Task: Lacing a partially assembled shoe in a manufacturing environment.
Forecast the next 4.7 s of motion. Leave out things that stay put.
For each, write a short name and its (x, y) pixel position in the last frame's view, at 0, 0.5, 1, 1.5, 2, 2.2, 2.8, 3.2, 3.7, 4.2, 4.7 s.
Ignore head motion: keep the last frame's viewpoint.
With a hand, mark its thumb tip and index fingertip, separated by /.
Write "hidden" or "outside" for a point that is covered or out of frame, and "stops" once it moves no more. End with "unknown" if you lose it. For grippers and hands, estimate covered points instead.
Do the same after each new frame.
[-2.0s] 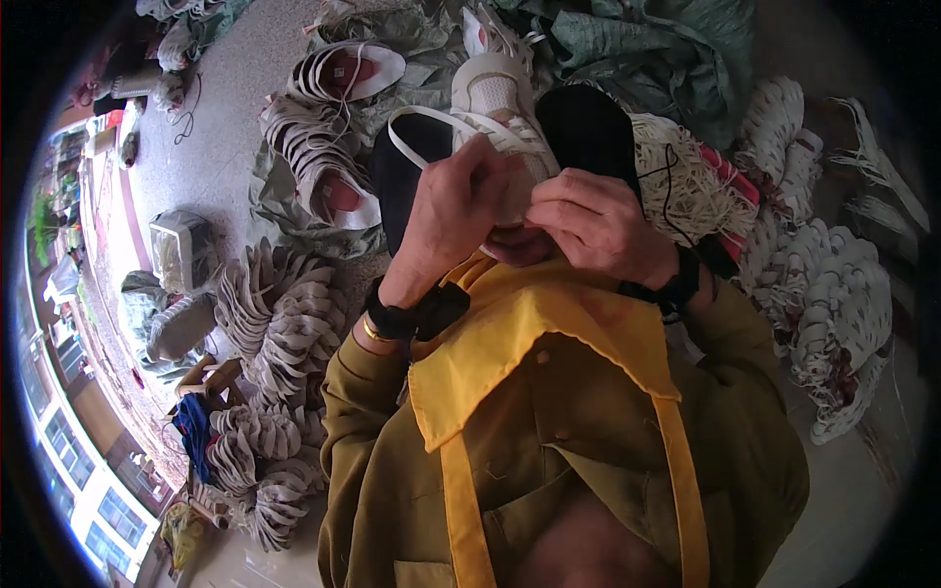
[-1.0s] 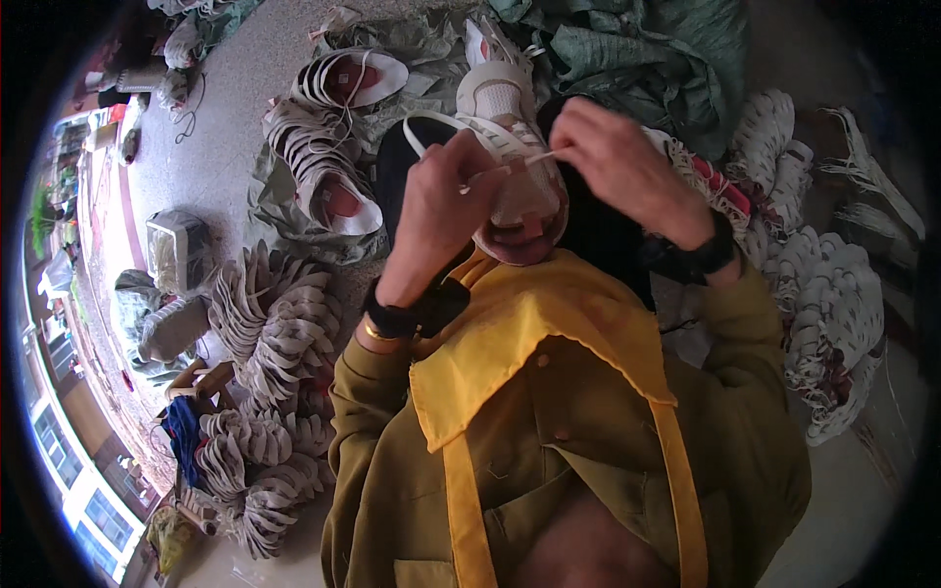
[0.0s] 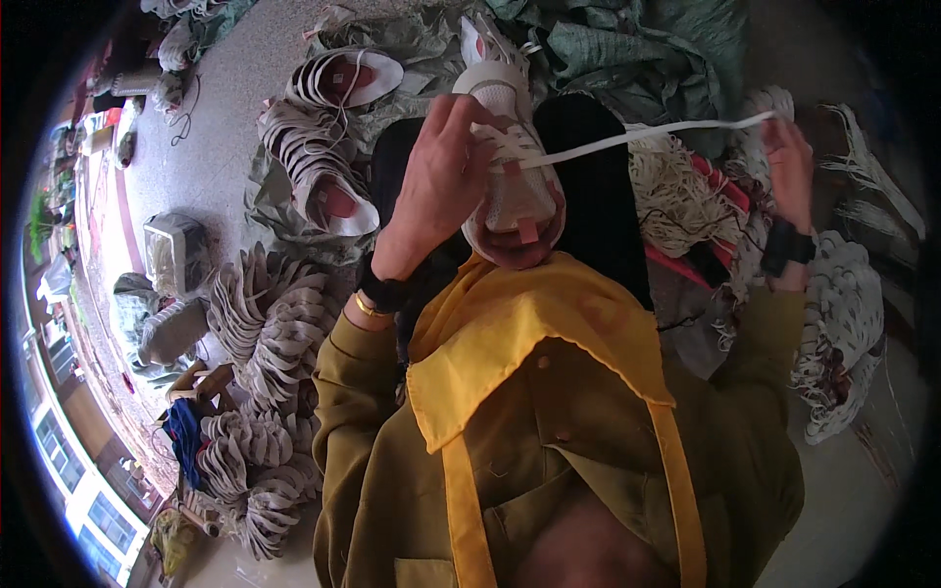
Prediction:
flat white shoelace: (516, 153) (517, 154) (516, 158) (496, 155) (521, 155) (523, 154) (510, 151) stops
left hand: (484, 143)/(488, 119) (485, 178)/(487, 159) (487, 195)/(481, 186) (467, 173)/(463, 158) (467, 159)/(460, 152) (466, 160)/(460, 160) (516, 185)/(504, 172) (496, 199)/(488, 187) (496, 189)/(487, 174) (496, 179)/(495, 169) (497, 180)/(491, 169)
right hand: (786, 122)/(776, 110) (564, 168)/(559, 156) (568, 176)/(562, 166) (504, 168)/(494, 165) (640, 156)/(655, 179) (694, 129)/(686, 162) (539, 178)/(525, 158) (550, 174)/(555, 165) (540, 167)/(544, 164) (532, 163)/(530, 164) (533, 163)/(539, 155)

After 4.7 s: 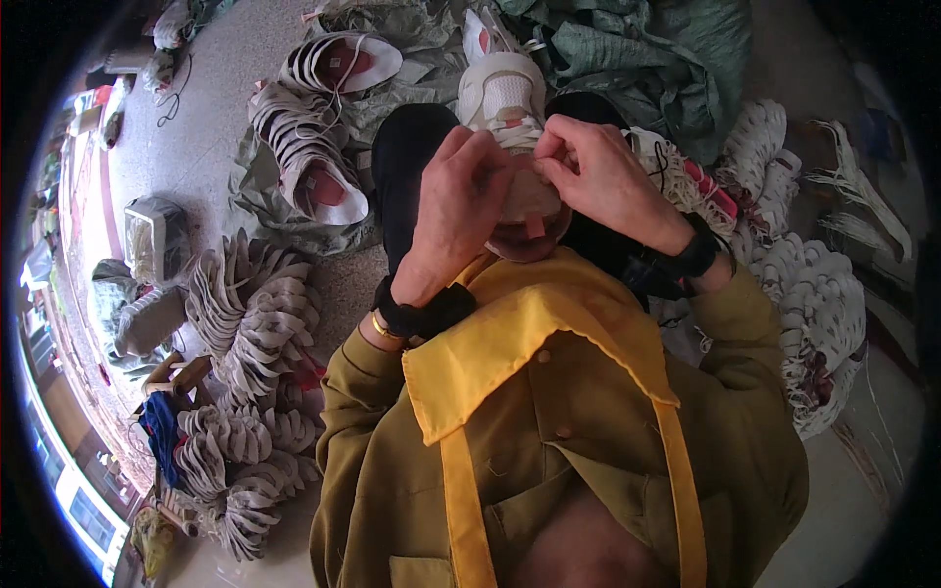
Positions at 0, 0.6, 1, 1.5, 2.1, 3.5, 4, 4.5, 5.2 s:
left hand: (502, 172)/(498, 161) (262, 236)/(259, 242) (287, 236)/(280, 235) (467, 167)/(466, 164) (437, 179)/(431, 174) (236, 222)/(231, 225) (284, 178)/(281, 179) (444, 205)/(437, 200) (449, 173)/(446, 166)
right hand: (540, 158)/(546, 150) (571, 149)/(567, 131) (577, 166)/(569, 143) (573, 164)/(575, 155) (616, 139)/(616, 129) (723, 155)/(722, 161) (692, 129)/(681, 125) (573, 149)/(569, 146) (563, 164)/(564, 157)

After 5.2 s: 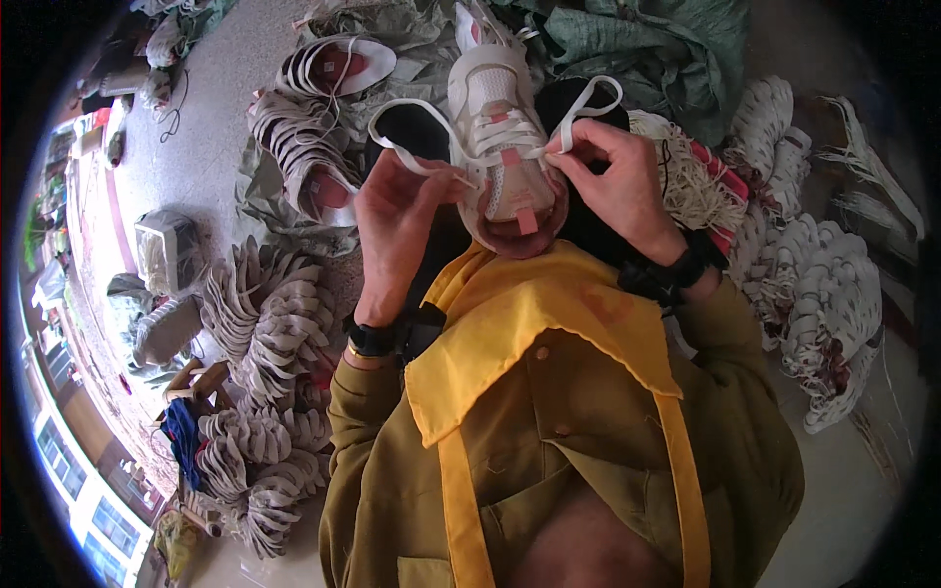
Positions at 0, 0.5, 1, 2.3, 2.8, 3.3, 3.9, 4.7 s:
flat white shoelace: (504, 143) (504, 143) (508, 141) (505, 137) (502, 138) (496, 135) (506, 139) (510, 161)
left hand: (440, 173)/(436, 166) (455, 166)/(437, 165) (474, 163)/(467, 159) (476, 183)/(468, 172) (471, 186)/(463, 172) (467, 183)/(462, 168) (522, 195)/(522, 181) (413, 209)/(399, 185)
right hand: (556, 154)/(557, 147) (555, 153)/(559, 143) (555, 153)/(559, 143) (560, 173)/(553, 157) (525, 198)/(524, 186) (514, 177)/(518, 176) (560, 211)/(566, 216) (660, 169)/(657, 163)

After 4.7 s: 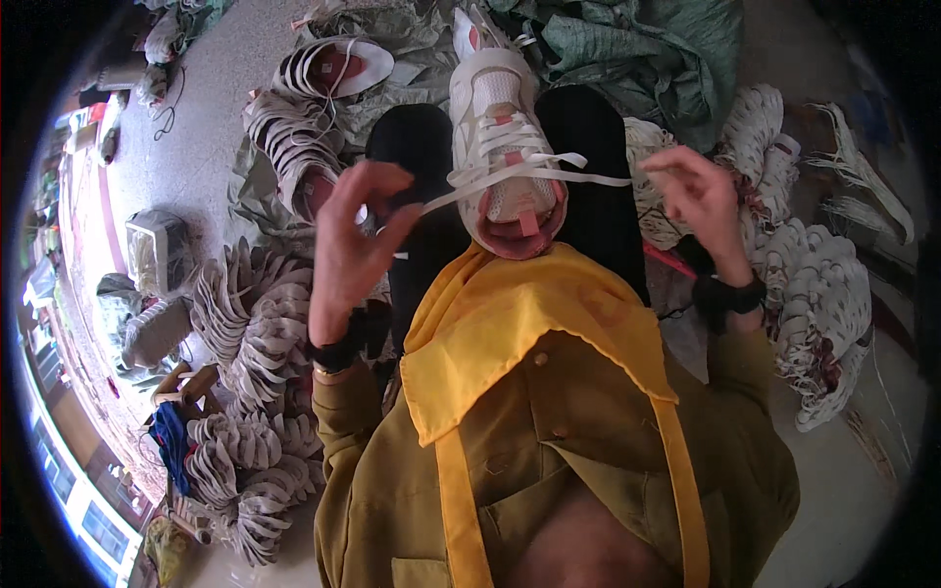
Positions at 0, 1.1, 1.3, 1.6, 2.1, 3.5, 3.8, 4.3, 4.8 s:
left hand: (414, 208)/(401, 184) (463, 171)/(454, 166) (458, 205)/(435, 184) (436, 207)/(428, 204) (367, 234)/(360, 234) (444, 195)/(438, 195) (450, 208)/(439, 206) (459, 193)/(447, 192) (463, 187)/(460, 184)
right hand: (656, 174)/(653, 168) (574, 124)/(566, 128) (605, 152)/(602, 155) (593, 184)/(594, 170) (691, 164)/(689, 154) (577, 163)/(572, 154) (569, 169)/(569, 162) (562, 172)/(564, 162) (571, 173)/(570, 159)

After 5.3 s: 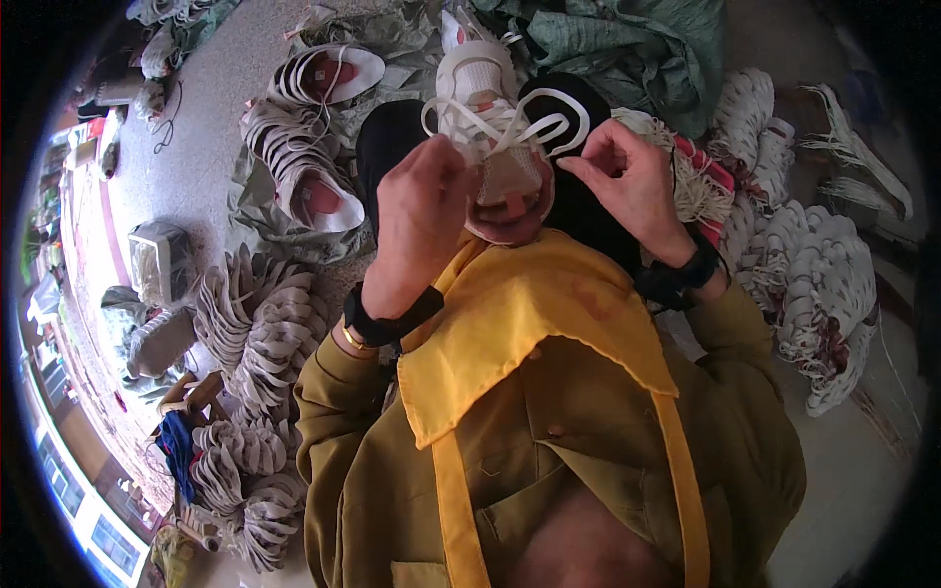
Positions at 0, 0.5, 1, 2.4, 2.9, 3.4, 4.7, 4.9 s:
white and pink shoe uppers, nested stack: (493, 144) (492, 145) (489, 145) (491, 146) (491, 142) (492, 141) (490, 140) (475, 133)
flat white shoelace: (501, 129) (499, 128) (499, 127) (496, 139) (502, 138) (497, 140) (481, 105) (453, 94)
left hand: (460, 172)/(453, 169) (469, 184)/(455, 175) (465, 181)/(458, 167) (463, 184)/(448, 174) (456, 169)/(448, 164) (445, 162)/(431, 155) (495, 231)/(481, 206) (472, 214)/(461, 188)
right hand: (571, 161)/(583, 151) (549, 167)/(554, 149) (553, 174)/(548, 161) (574, 212)/(585, 210) (566, 180)/(570, 180) (549, 140)/(545, 130) (532, 123)/(545, 114) (506, 101)/(514, 90)

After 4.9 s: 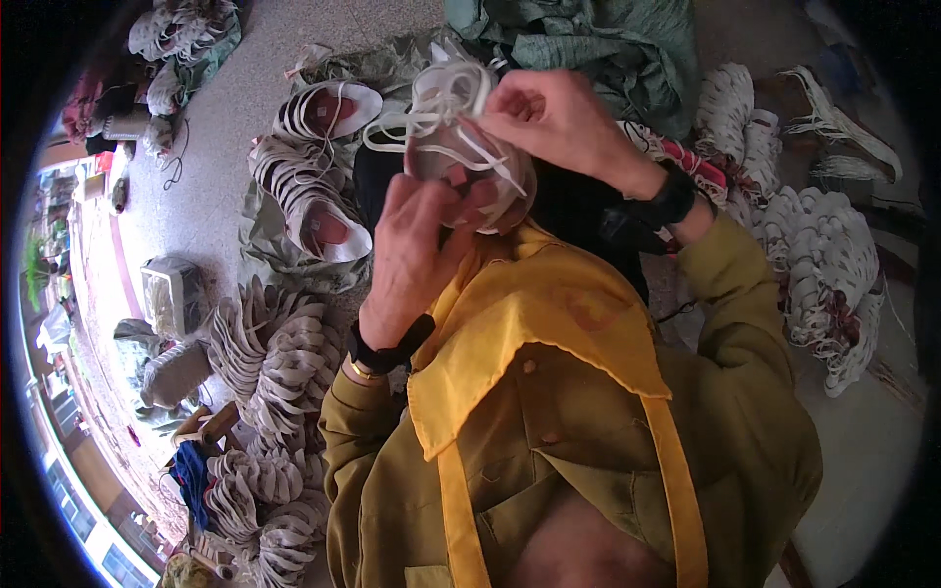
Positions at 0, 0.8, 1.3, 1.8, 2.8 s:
white and pink shoe uppers, nested stack: (466, 147) (447, 142) (483, 138) (465, 118) (442, 65)
flat white shoelace: (444, 115) (436, 94) (461, 111) (450, 95) (437, 32)
left hand: (471, 223)/(458, 199) (419, 213)/(395, 194) (482, 230)/(496, 196) (500, 206)/(518, 171) (410, 75)/(429, 62)
right hand: (491, 117)/(498, 106) (511, 213)/(500, 187) (547, 154)/(542, 149) (523, 125)/(521, 110) (533, 51)/(489, 47)

